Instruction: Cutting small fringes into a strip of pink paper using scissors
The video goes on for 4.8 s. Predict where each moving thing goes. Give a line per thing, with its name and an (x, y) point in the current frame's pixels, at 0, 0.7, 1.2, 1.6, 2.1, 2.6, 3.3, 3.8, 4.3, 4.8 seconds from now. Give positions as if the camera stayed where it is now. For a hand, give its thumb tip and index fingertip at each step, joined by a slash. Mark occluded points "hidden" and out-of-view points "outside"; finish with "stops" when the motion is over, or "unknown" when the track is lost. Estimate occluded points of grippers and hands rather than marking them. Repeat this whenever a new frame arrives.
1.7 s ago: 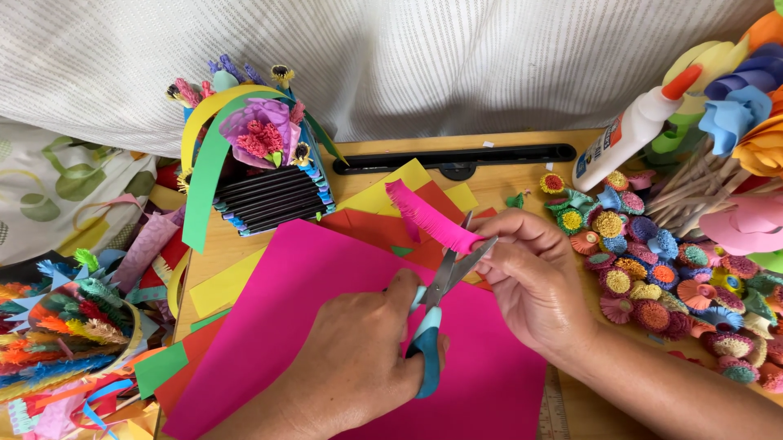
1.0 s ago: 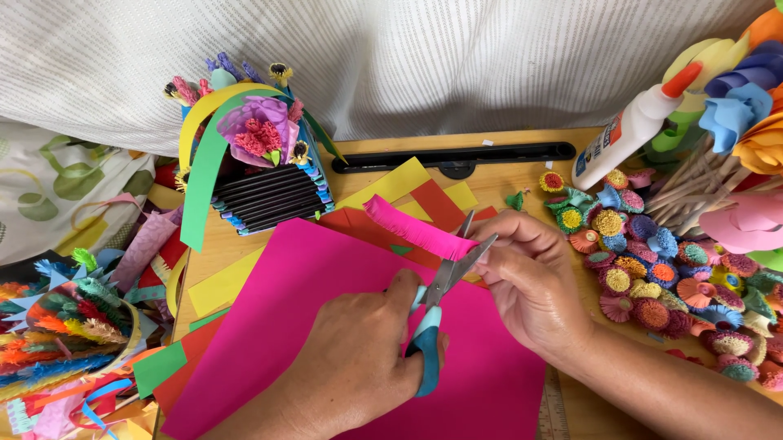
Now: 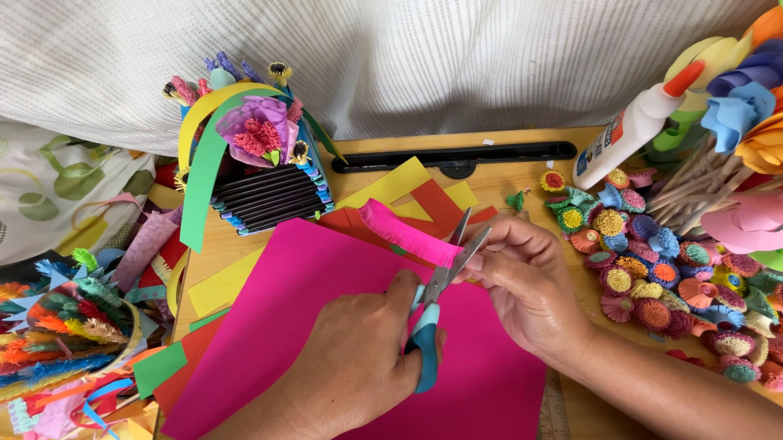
fringed pink paper strip: (410, 236) (415, 231) (428, 217) (419, 226) (415, 231) (409, 236) (408, 236) (432, 220) (420, 227) (416, 228)
right hand: (470, 264)/(474, 259) (473, 265)/(473, 256) (483, 263)/(479, 241) (475, 268)/(474, 245) (474, 266)/(475, 256) (469, 267)/(470, 262) (469, 267)/(471, 261) (479, 265)/(477, 245) (473, 269)/(470, 249) (474, 268)/(471, 250)

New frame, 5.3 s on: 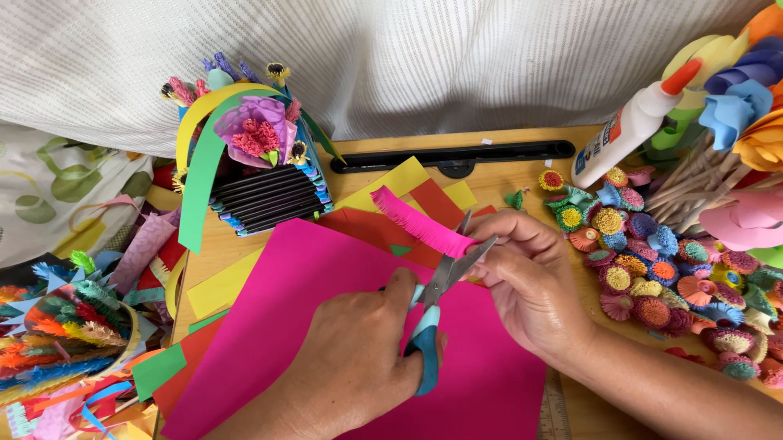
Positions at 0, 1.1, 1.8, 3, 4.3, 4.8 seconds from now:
left hand: (418, 340)/(406, 303) (432, 336)/(409, 302) (433, 335)/(408, 308) (429, 330)/(413, 312) (421, 339)/(406, 309) (417, 340)/(406, 306)

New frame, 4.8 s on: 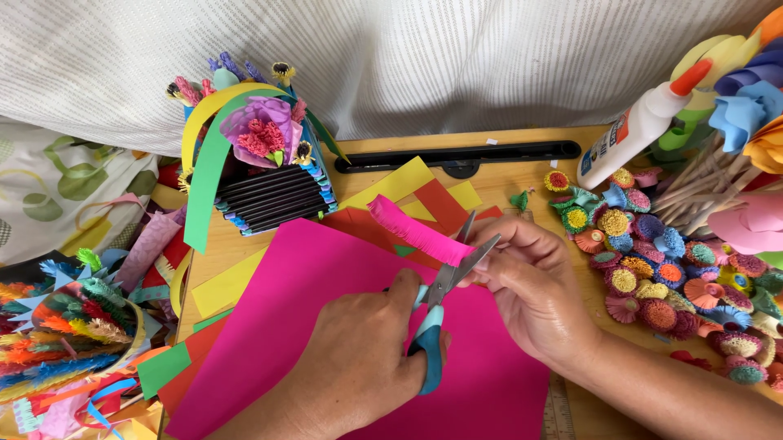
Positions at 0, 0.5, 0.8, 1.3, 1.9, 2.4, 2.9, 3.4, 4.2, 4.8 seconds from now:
fringed pink paper strip: (416, 232) (414, 240) (414, 239) (412, 236) (433, 221) (425, 224) (419, 232) (415, 236) (413, 238) (427, 224)
right hand: (478, 267)/(474, 258) (472, 267)/(471, 259) (471, 267)/(472, 260) (471, 267)/(474, 263) (489, 265)/(485, 241) (479, 266)/(478, 246) (476, 270)/(473, 256) (470, 268)/(470, 264) (469, 264)/(472, 263) (481, 267)/(481, 249)

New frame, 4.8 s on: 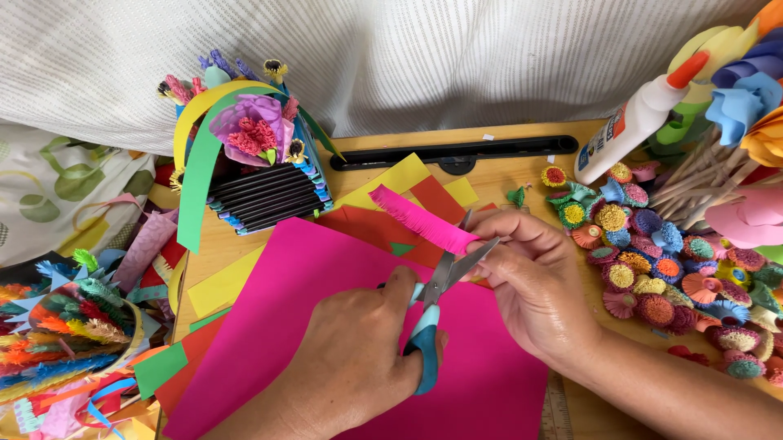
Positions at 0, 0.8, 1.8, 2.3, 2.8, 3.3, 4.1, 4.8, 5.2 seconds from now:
fringed pink paper strip: (422, 221) (416, 227) (416, 227) (414, 227) (410, 231) (408, 237) (406, 238) (424, 219) (417, 222)
left hand: (426, 334)/(404, 304) (425, 333)/(405, 302) (429, 333)/(408, 301) (433, 332)/(408, 302) (435, 331)/(406, 302) (418, 334)/(406, 298) (411, 330)/(406, 298) (433, 332)/(404, 303) (434, 332)/(405, 301)
right hand: (477, 264)/(477, 246) (471, 267)/(470, 248) (468, 268)/(467, 251) (466, 273)/(468, 250) (465, 267)/(464, 252) (460, 266)/(461, 260) (460, 264)/(464, 265) (474, 259)/(471, 240) (467, 259)/(465, 244)

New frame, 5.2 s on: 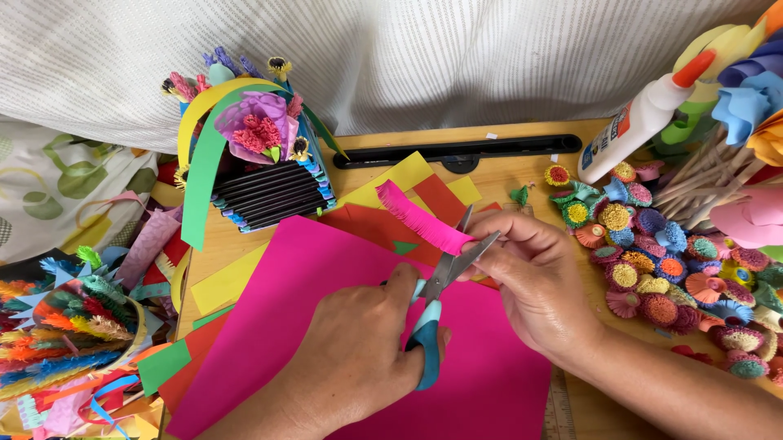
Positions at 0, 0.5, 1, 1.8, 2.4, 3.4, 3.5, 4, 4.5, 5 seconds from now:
fringed pink paper strip: (421, 220) (411, 229) (410, 231) (408, 233) (426, 219) (423, 221) (423, 221) (415, 227) stops
left hand: (437, 330)/(408, 299) (430, 329)/(410, 301) (414, 332)/(408, 307) (433, 324)/(406, 319) (432, 333)/(407, 307) (431, 333)/(408, 305) (433, 332)/(408, 306) (433, 331)/(410, 306) (429, 330)/(409, 309) (419, 329)/(408, 310)
right hand: (470, 257)/(469, 242) (464, 261)/(462, 260) (460, 261)/(460, 262) (469, 254)/(462, 250) (478, 254)/(476, 241) (473, 262)/(474, 252) (472, 261)/(473, 250) (462, 264)/(468, 265) stops

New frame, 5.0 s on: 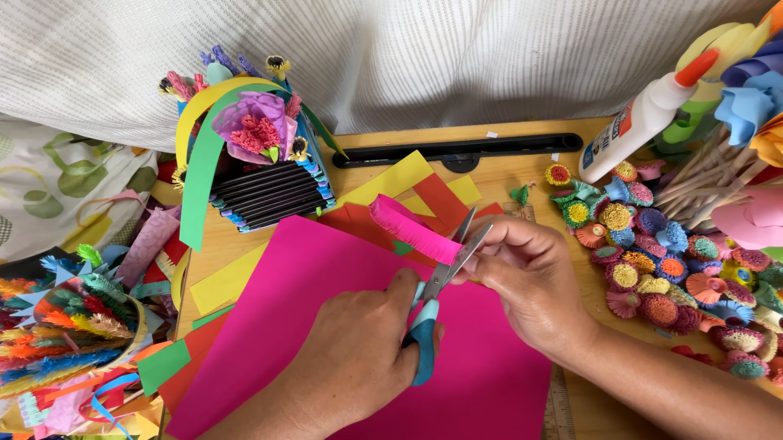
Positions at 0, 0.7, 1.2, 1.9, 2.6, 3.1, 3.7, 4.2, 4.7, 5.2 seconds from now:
blue-handled scissors: (433, 287) (432, 290) (432, 289) (432, 289) (432, 289) (432, 290) (434, 289) (432, 289) (431, 299) (431, 309)
fringed pink paper strip: (414, 232) (422, 225) (423, 225) (423, 225) (423, 221) (425, 224) (425, 221) (423, 223) (425, 229) (430, 232)
left hand: (419, 329)/(408, 310) (424, 336)/(407, 304) (422, 335)/(407, 306) (427, 335)/(407, 309) (421, 326)/(407, 314) (431, 334)/(409, 304) (426, 328)/(408, 314) (422, 328)/(405, 317) (424, 333)/(406, 325) (413, 351)/(400, 325)
right hand: (461, 263)/(467, 265) (466, 270)/(470, 253) (467, 260)/(467, 250) (468, 259)/(467, 252) (469, 253)/(470, 248) (469, 262)/(471, 257) (469, 256)/(470, 251) (470, 249)/(469, 246) (504, 268)/(476, 234) (486, 281)/(465, 269)

